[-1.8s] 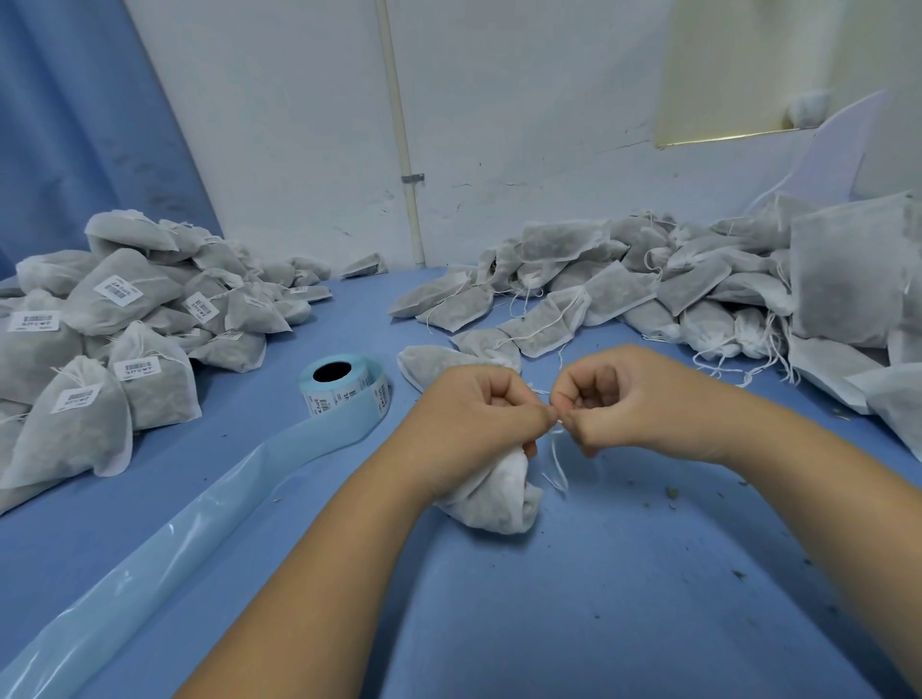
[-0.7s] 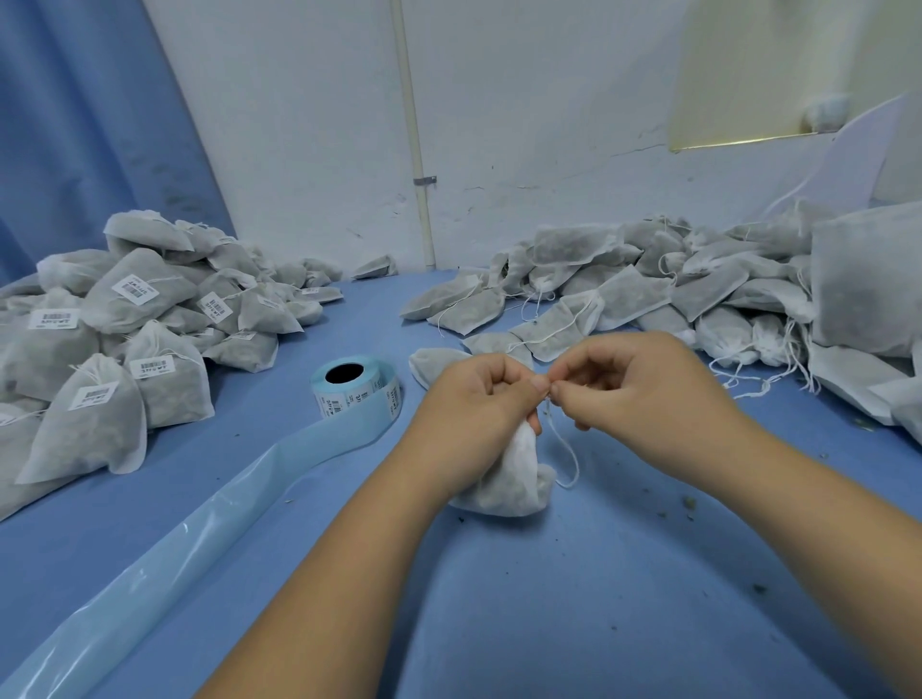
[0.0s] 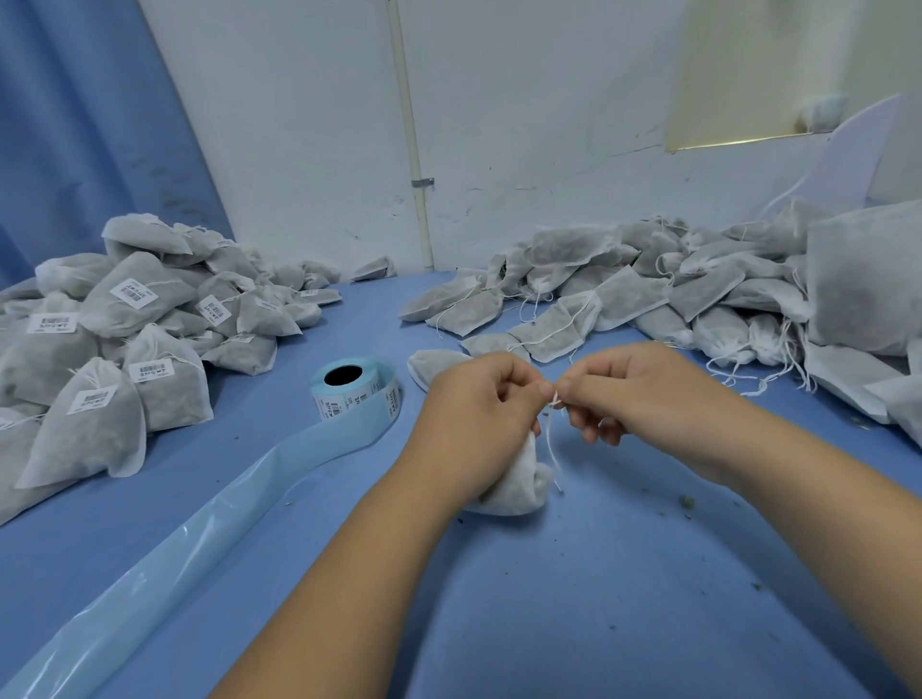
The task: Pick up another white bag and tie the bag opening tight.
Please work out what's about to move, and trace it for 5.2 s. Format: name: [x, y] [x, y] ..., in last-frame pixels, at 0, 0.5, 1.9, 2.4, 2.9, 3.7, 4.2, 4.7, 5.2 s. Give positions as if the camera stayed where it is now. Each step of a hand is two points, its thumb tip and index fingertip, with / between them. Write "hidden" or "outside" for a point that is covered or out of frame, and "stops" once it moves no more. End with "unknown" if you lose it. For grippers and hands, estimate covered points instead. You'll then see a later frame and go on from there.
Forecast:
white filled drawstring bag: [516, 481] [513, 490] [530, 482] [534, 488] [539, 498] [537, 501] [511, 497] [518, 494] hidden
left hand: [547, 382]/[549, 397] [543, 389]/[545, 414] [537, 388]/[554, 406] [545, 387]/[554, 403] [567, 398]/[567, 405] [554, 416]/[559, 365] [535, 400]/[558, 369] [539, 389]/[554, 364] [535, 403]/[549, 376]
right hand: [553, 392]/[555, 415] [550, 404]/[554, 426] [550, 400]/[556, 400] [551, 398]/[556, 403] [563, 401]/[567, 408] [583, 381]/[594, 392] [607, 364]/[614, 366] [595, 368]/[625, 363] [597, 357]/[620, 359]

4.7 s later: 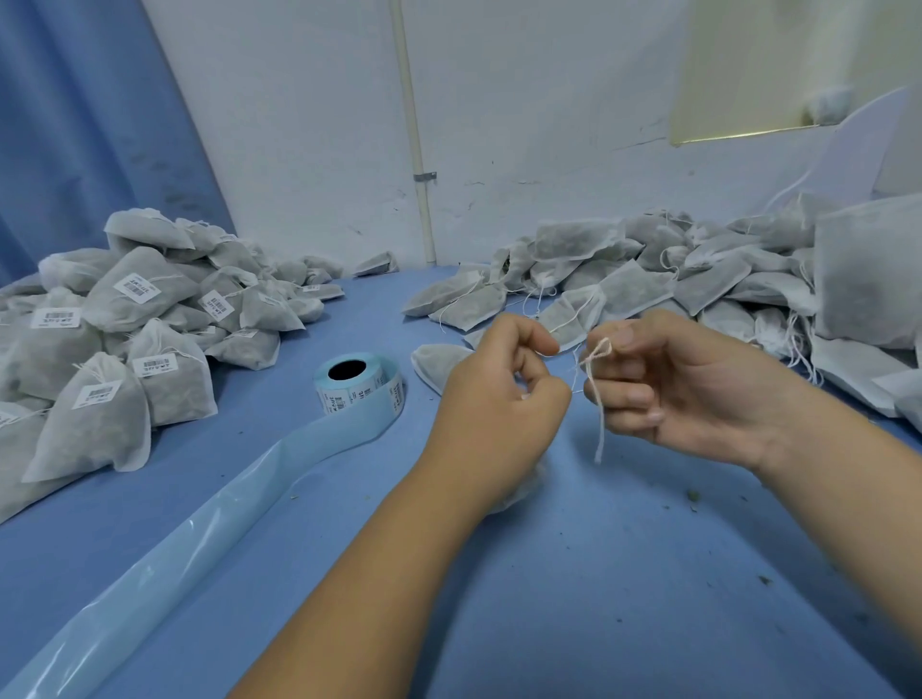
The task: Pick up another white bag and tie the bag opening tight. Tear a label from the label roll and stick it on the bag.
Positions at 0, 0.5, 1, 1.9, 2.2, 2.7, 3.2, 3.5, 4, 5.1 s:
white filled drawstring bag: [524, 487] hidden hidden [532, 438] [523, 418] [520, 438] [520, 439] [526, 433] [324, 397] [319, 483]
blue label roll: [354, 386] [354, 386] [354, 386] [354, 386] [354, 386] [354, 386] [354, 386] [354, 386] [354, 386] [326, 385]
left hand: [545, 383]/[561, 357] [541, 396]/[555, 369] [533, 382]/[540, 355] [573, 441]/[565, 404] [533, 432]/[516, 440] [517, 354]/[523, 393] [511, 368]/[537, 379] [526, 398]/[540, 389] [331, 361]/[336, 358] [336, 446]/[333, 447]
right hand: [603, 360]/[633, 355] [603, 350]/[627, 352] [614, 358]/[631, 359] [581, 351]/[607, 350] [597, 342]/[623, 335] [545, 377]/[540, 353] [540, 405]/[506, 354] [562, 372]/[542, 324] [505, 466]/[471, 489] [356, 375]/[335, 377]

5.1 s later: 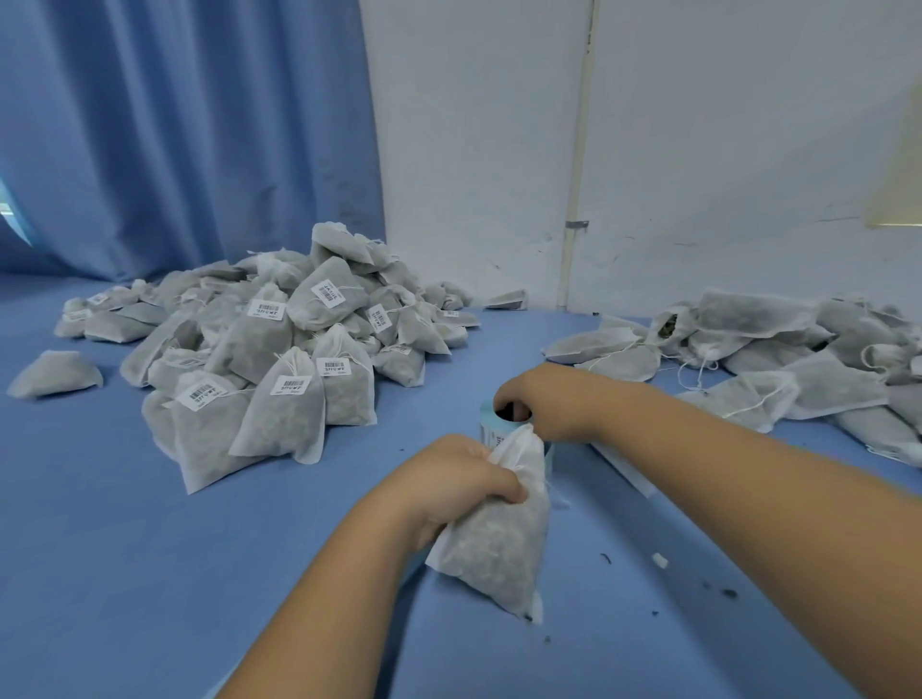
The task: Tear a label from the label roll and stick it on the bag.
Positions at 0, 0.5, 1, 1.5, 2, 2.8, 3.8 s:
white filled drawstring bag: [500, 530] [460, 524] [444, 528] [442, 530] [476, 522] [499, 522] [495, 521]
blue label roll: [507, 427] [522, 439] [523, 441] [535, 432] [546, 435] [548, 427] [549, 428]
left hand: [523, 497]/[516, 495] [481, 490]/[469, 493] [464, 495]/[449, 491] [469, 497]/[450, 491] [497, 484]/[492, 488] [518, 492]/[526, 492] [512, 493]/[519, 490]
right hand: [531, 421]/[503, 416] [507, 413]/[509, 412] [518, 434]/[539, 431] [537, 464]/[507, 445] [552, 446]/[529, 429] [547, 464]/[552, 466] [553, 475]/[540, 479]

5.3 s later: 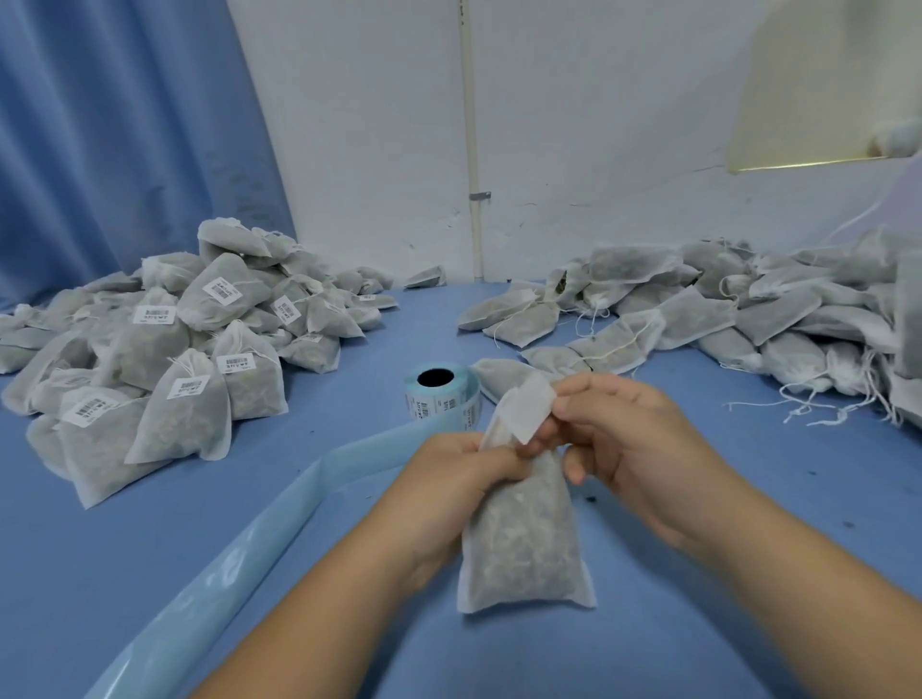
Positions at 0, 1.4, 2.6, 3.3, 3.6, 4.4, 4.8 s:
white filled drawstring bag: [524, 526] [570, 550] [540, 527] [541, 518] [538, 509] [508, 467] [507, 472]
white barcode label: [529, 409] [520, 422] [521, 425] [541, 425] [535, 430] [508, 444] [505, 453]
left hand: [530, 474]/[536, 477] [538, 475]/[554, 467] [517, 449]/[519, 458] [494, 461]/[509, 461] [500, 457]/[515, 455] [492, 440]/[521, 444] [493, 432]/[520, 445]
right hand: [545, 410]/[536, 417] [535, 422]/[532, 435] [549, 424]/[537, 441] [568, 432]/[555, 449] [561, 436]/[562, 451] [535, 472]/[527, 470] [525, 504]/[503, 502]

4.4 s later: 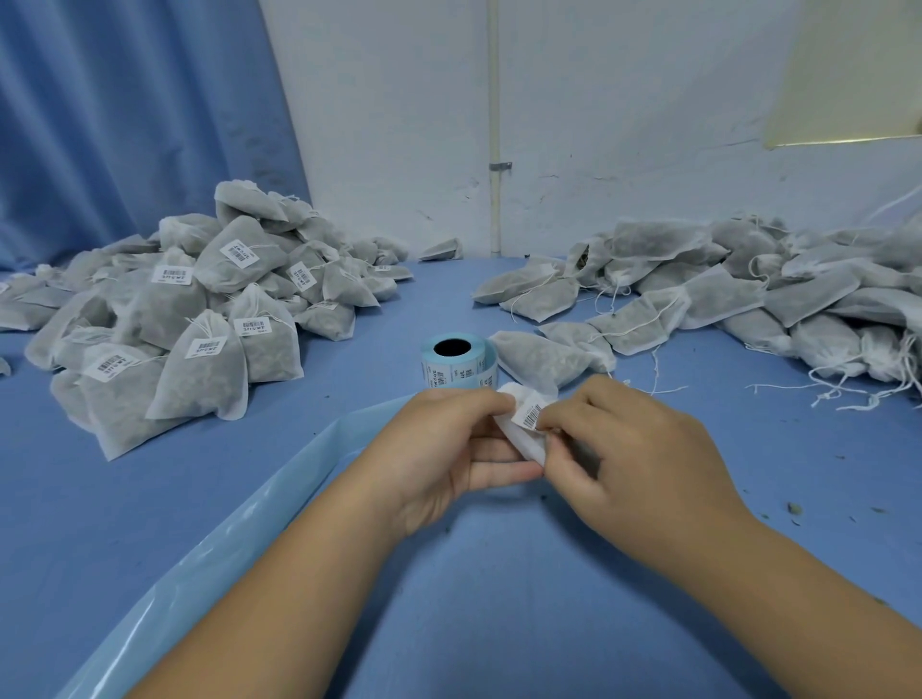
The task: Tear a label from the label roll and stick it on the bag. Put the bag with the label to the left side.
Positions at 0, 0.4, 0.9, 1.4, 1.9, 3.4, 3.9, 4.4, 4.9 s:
white filled drawstring bag: [527, 435] [528, 439] [594, 512] [572, 500] [573, 521] [23, 276] [81, 263] [53, 280] hidden
white barcode label: [529, 412] [525, 421] [556, 457] [557, 426] [552, 452] hidden hidden hidden hidden
left hand: [512, 408]/[542, 413] [513, 400]/[540, 415] [554, 449]/[565, 379] [546, 403]/[557, 420] [563, 445]/[538, 451] [93, 331]/[85, 315] [112, 291]/[101, 254] [479, 290]/[504, 281] [614, 375]/[650, 373]
right hand: [557, 441]/[548, 439] [545, 471]/[522, 470] [533, 422]/[540, 426] [565, 385]/[558, 429] [534, 410]/[543, 441] [169, 316]/[172, 335] [317, 317]/[308, 323] [543, 352]/[528, 350] [698, 379]/[684, 375]

